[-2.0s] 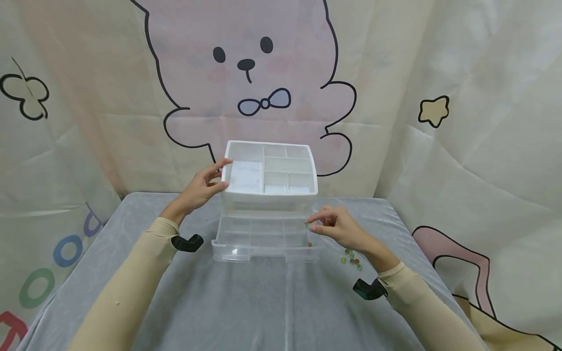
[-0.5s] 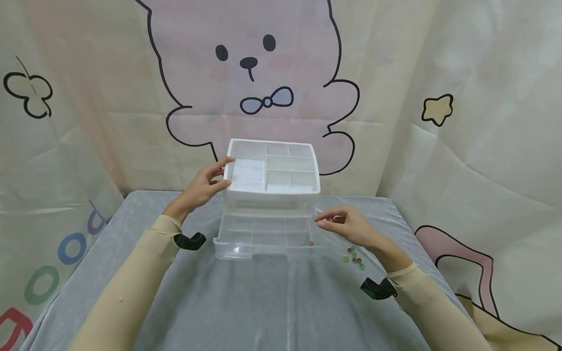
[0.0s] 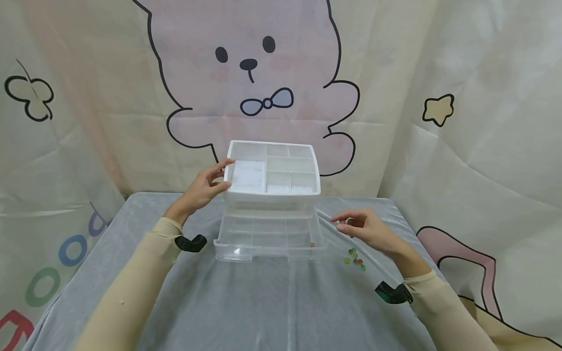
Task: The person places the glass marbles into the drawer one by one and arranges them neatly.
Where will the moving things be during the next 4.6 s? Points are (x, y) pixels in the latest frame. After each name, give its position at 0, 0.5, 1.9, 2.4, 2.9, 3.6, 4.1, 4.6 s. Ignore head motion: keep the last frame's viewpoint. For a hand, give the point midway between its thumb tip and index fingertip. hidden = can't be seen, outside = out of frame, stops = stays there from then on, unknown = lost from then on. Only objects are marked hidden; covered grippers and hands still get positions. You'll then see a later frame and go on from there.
right hand: (340, 227) (353, 232) (363, 247) (362, 248) (361, 248) stops

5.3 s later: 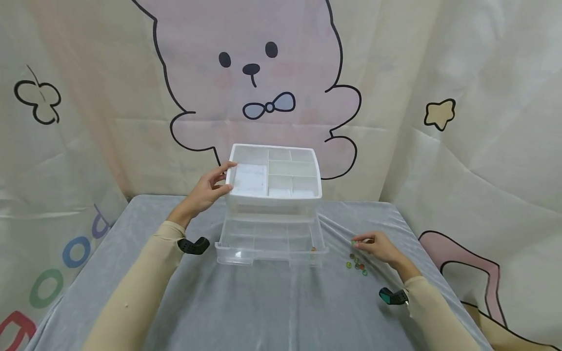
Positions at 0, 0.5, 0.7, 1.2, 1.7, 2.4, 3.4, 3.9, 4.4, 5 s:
green glass marble: (354, 244) (350, 237) (348, 234) (344, 230) (336, 222) (322, 222) (311, 224) (310, 225) (312, 244) (312, 244)
right hand: (358, 244) (353, 238) (350, 236) (346, 231) (341, 224) (326, 226) (314, 227) (313, 228) (318, 225) (334, 219)

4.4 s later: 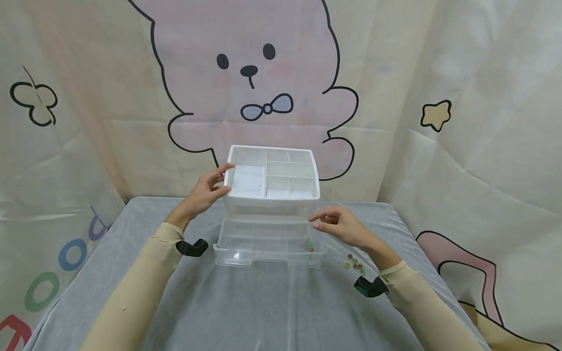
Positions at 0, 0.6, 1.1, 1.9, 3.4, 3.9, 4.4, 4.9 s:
orange glass marble: (350, 256) (350, 256) (350, 256) (350, 256) (350, 256) (350, 257) (352, 254) (356, 243)
right hand: (316, 225) (332, 220) (342, 223) (350, 240) (354, 259) (354, 259) (356, 255) (359, 243)

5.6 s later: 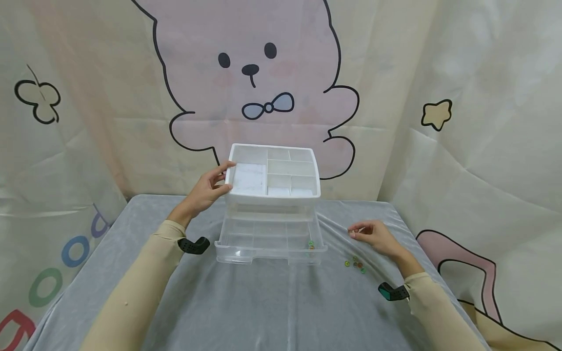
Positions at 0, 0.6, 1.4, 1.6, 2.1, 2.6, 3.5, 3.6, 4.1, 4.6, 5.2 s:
orange glass marble: (352, 233) (348, 227) (339, 217) (334, 216) (324, 215) (314, 218) (306, 223) (305, 223) (310, 237) stops
right hand: (355, 235) (352, 230) (344, 220) (339, 219) (329, 218) (317, 222) (309, 227) (309, 228) (311, 226) (321, 220) (335, 220)

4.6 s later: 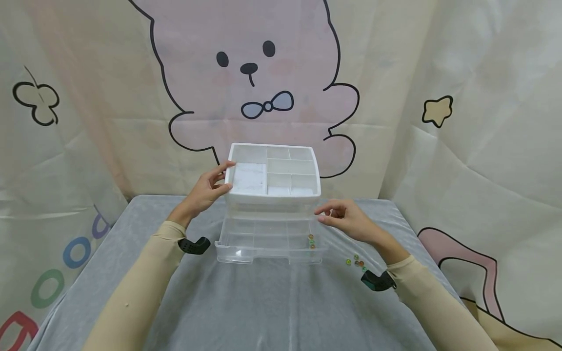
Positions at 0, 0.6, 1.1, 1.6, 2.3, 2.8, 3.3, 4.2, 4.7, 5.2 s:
right hand: (321, 219) (336, 219) (344, 222) (349, 230) (358, 244) (360, 254) (360, 257) (360, 259) (361, 255) (361, 249)

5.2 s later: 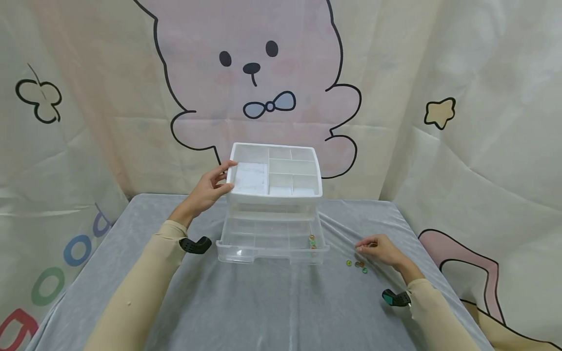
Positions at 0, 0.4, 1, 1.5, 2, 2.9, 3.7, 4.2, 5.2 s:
yellow-green glass marble: (358, 249) (359, 243) (354, 233) (348, 229) (339, 223) (319, 226) (311, 230) (308, 245) (308, 245)
right hand: (362, 250) (362, 244) (357, 235) (351, 231) (344, 227) (324, 229) (315, 232) (315, 231) (343, 227)

